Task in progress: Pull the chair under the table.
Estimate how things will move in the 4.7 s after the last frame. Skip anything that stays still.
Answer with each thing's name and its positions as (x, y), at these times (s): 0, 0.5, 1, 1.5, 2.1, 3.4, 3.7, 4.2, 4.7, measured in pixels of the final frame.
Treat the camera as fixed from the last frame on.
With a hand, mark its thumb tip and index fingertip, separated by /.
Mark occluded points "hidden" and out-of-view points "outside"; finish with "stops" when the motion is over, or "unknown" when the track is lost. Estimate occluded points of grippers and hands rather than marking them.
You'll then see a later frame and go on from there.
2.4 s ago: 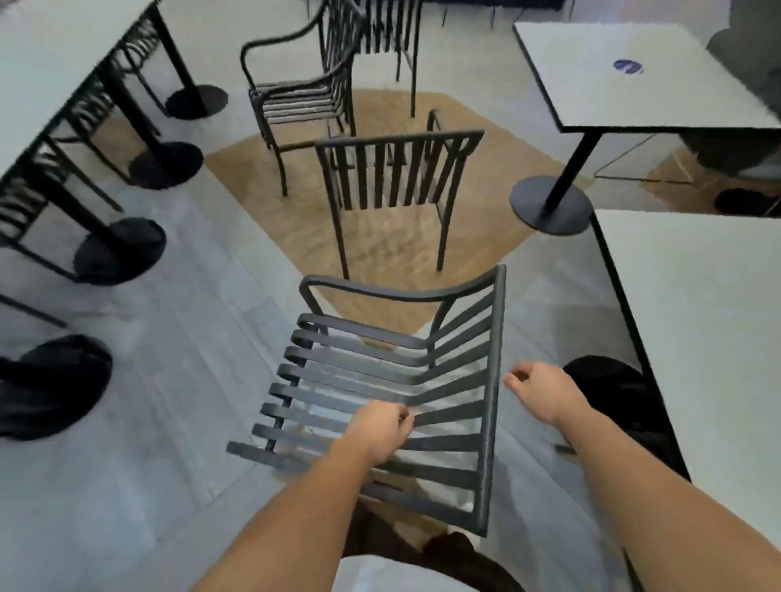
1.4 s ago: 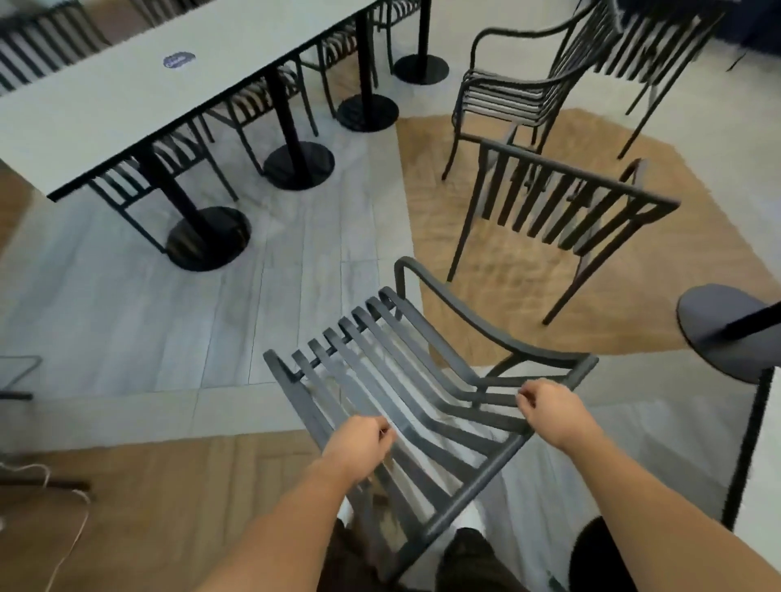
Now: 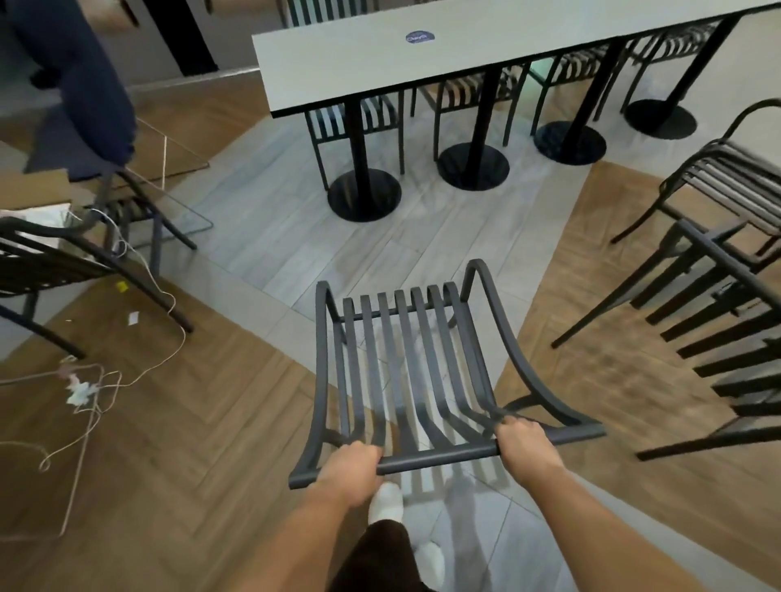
dark gray slatted metal armchair: (412, 391) (395, 323) (388, 270) (391, 217) (383, 195) (384, 184) stops
left hand: (377, 471)/(383, 462) (352, 371)/(358, 371) (350, 290)/(357, 291) (360, 215)/(365, 216) (350, 178)/(357, 179) (413, 112)/(408, 122) (465, 121)/(453, 129) (591, 184)/(574, 185) (728, 252)/(702, 256)
right hand: (515, 437)/(504, 432) (476, 342)/(465, 342) (458, 266)/(450, 270) (451, 194)/(445, 198) (435, 159)/(431, 162) (457, 109)/(462, 117) (519, 129)/(521, 139) (653, 211)/(651, 220) outside

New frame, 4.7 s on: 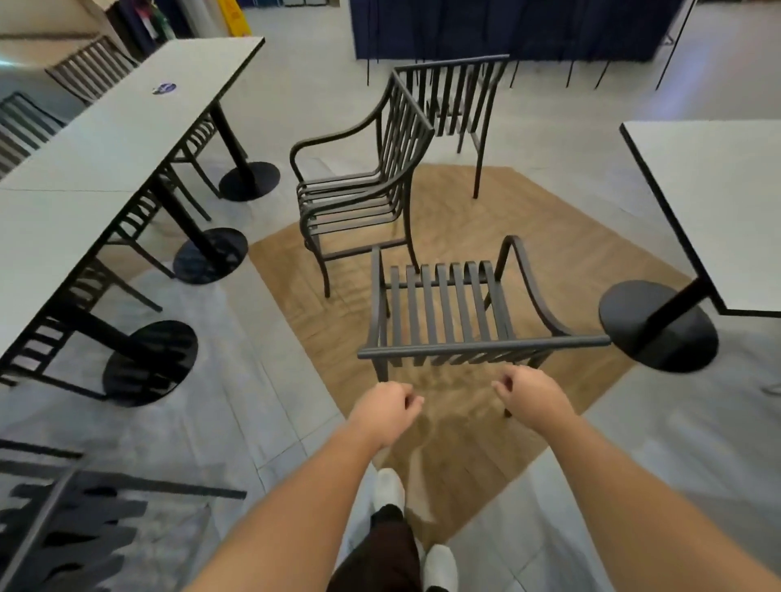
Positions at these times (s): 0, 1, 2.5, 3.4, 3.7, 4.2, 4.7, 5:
dark gray slatted metal armchair: (449, 327) (450, 342) (382, 378) (314, 365) (284, 364) (241, 349) (206, 339) (192, 338)
left hand: (422, 397)/(412, 413) (426, 357)/(426, 355) (423, 417)/(422, 412) (335, 383)/(331, 377) (292, 373)/(286, 370) (228, 353)/(230, 350) (178, 330)/(182, 328) (160, 324)/(166, 323)
right hand: (495, 383)/(501, 392) (514, 349)/(510, 349) (470, 334)/(466, 339) (362, 292)/(352, 305) (320, 285)/(315, 298) (260, 269)/(255, 282) (210, 254)/(203, 268) (193, 249)/(185, 265)

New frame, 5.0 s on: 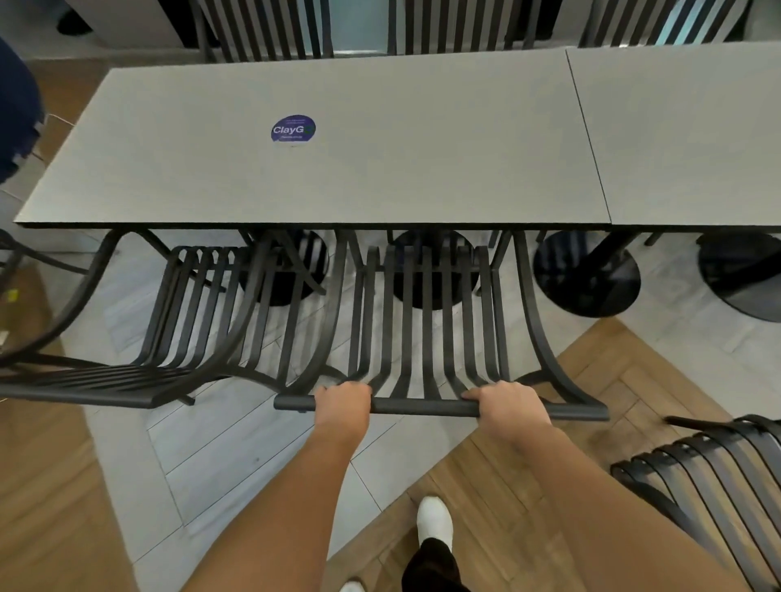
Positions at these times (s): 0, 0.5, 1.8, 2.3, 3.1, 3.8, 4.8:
dark gray slatted metal armchair: (720, 500) (720, 500) (720, 500) (720, 500) (720, 500) (720, 500) outside
left hand: (349, 400)/(363, 395) (369, 397)/(371, 382) outside outside outside outside outside
right hand: (488, 402)/(461, 388) (475, 401)/(464, 389) outside outside outside outside outside

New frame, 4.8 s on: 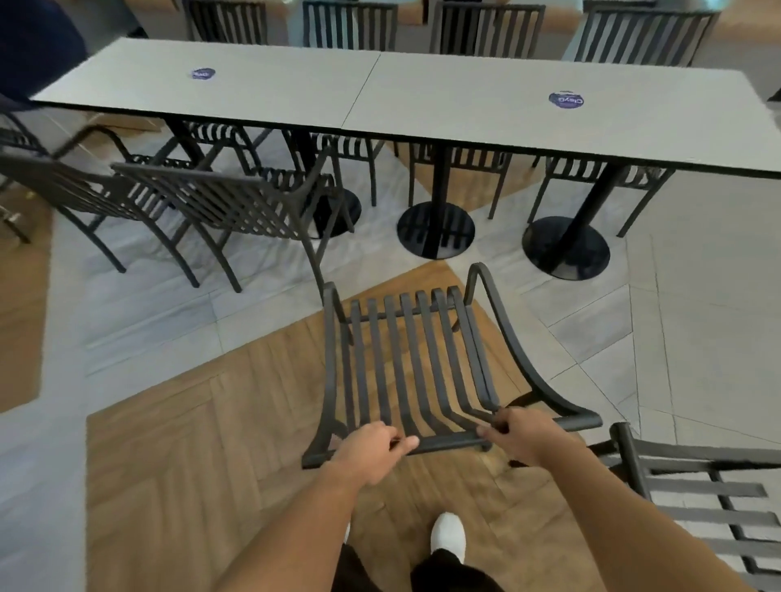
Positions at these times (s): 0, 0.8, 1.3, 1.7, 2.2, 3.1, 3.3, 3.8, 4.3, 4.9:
dark gray slatted metal armchair: (417, 378) (415, 373) (401, 346) (396, 322) (411, 280) (418, 244) (418, 240) (424, 239) stops
left hand: (417, 438)/(402, 440) (354, 439)/(375, 421) (318, 387)/(340, 375) (313, 336)/(332, 331) (345, 268)/(358, 269) (375, 226)/(381, 220) (391, 217)/(393, 207) (432, 213)/(429, 220) (491, 310)/(475, 309) (644, 552)/(628, 541)
right hand: (476, 429)/(491, 431) (471, 428)/(468, 422) (430, 378)/(422, 376) (413, 336)/(408, 337) (428, 275)/(423, 275) (434, 229)/(432, 228) (427, 223)/(432, 223) (463, 234)/(467, 242) (528, 370)/(527, 381) outside

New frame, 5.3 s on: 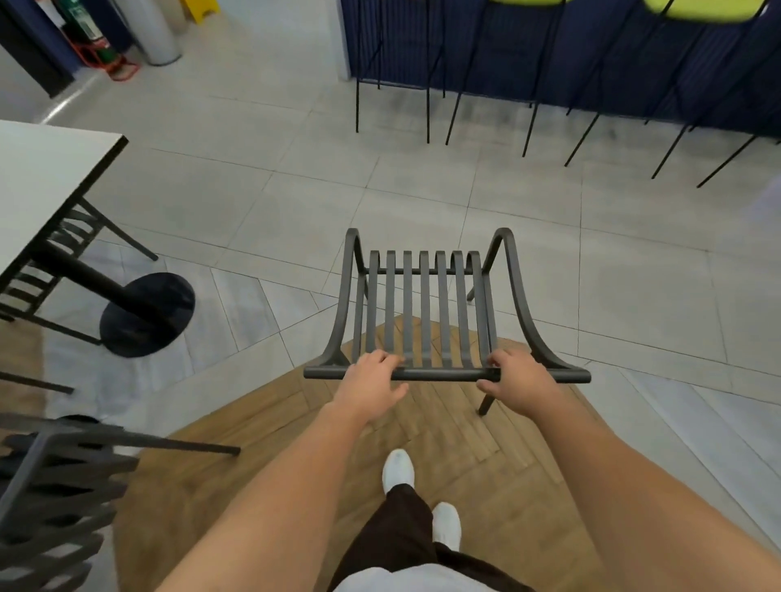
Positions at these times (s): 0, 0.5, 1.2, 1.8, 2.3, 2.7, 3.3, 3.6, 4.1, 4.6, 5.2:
dark gray slatted metal armchair: (427, 332) (423, 324) (438, 307) (410, 333) (380, 347) (341, 339) (254, 304) (220, 285) (165, 248) (125, 236) (100, 219)
left hand: (408, 382)/(403, 355) (387, 381)/(393, 373) (423, 362)/(434, 346) (441, 403)/(440, 372) (422, 413)/(419, 385) (381, 397)/(375, 372) (278, 351)/(281, 332) (238, 332)/(246, 315) (175, 287)/(182, 274) (136, 275)/(149, 265) (130, 218)/(123, 242)
right hand: (478, 380)/(487, 361) (481, 379)/(477, 373) (512, 342)/(503, 344) (498, 330)/(488, 338) (463, 328)/(453, 337) (417, 315)/(410, 322) (320, 271)/(318, 282) (281, 257)/(279, 266) (220, 219)/(222, 231) (183, 213)/(184, 222) (166, 208)/(169, 212)

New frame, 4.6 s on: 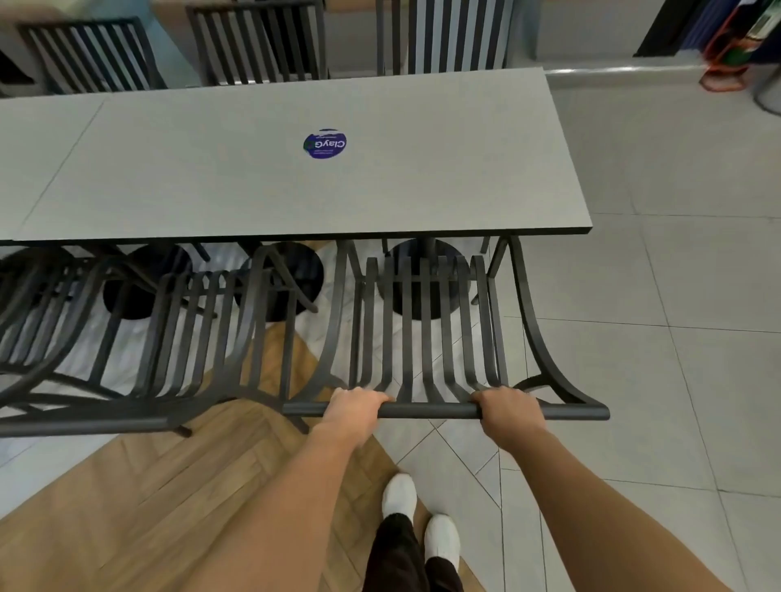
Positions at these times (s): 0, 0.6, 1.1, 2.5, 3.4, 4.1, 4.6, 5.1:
dark gray slatted metal armchair: (427, 342) (427, 327) (435, 327) stops
left hand: (366, 404)/(393, 394) (436, 371)/(415, 350) (564, 298)/(554, 310) (613, 40)/(606, 55) outside outside outside outside
right hand: (485, 405)/(476, 403) (472, 405)/(480, 384) (650, 292)/(653, 299) (666, 25)/(666, 36) outside outside outside outside

